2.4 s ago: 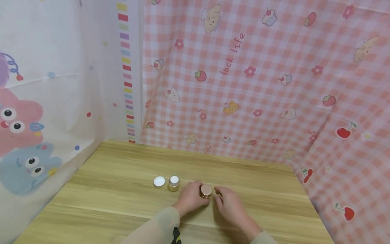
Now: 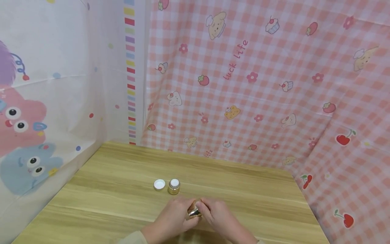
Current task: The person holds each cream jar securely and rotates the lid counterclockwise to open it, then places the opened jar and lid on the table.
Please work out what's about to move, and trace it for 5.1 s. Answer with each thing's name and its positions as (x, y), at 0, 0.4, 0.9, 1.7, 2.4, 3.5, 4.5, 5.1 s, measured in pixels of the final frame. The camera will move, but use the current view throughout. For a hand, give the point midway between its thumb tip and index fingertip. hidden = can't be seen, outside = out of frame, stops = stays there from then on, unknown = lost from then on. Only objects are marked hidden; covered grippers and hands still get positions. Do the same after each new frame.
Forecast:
left hand: (197, 211) (196, 211) (196, 209) (197, 203) (196, 205) (195, 206) stops

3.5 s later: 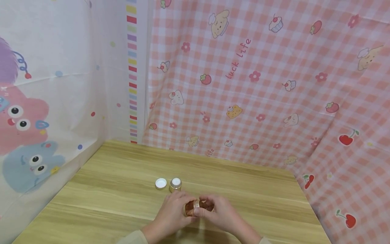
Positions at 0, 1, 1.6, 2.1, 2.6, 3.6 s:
gold cream jar: (190, 208) (190, 209) (190, 208) (191, 206) (199, 205) (208, 190)
gold jar lid: (197, 206) (198, 207) (200, 206) (210, 201) (219, 197) (223, 191)
left hand: (196, 206) (196, 206) (195, 206) (195, 204) (203, 203) (210, 188)
right hand: (194, 200) (195, 203) (197, 200) (205, 198) (215, 192) (220, 186)

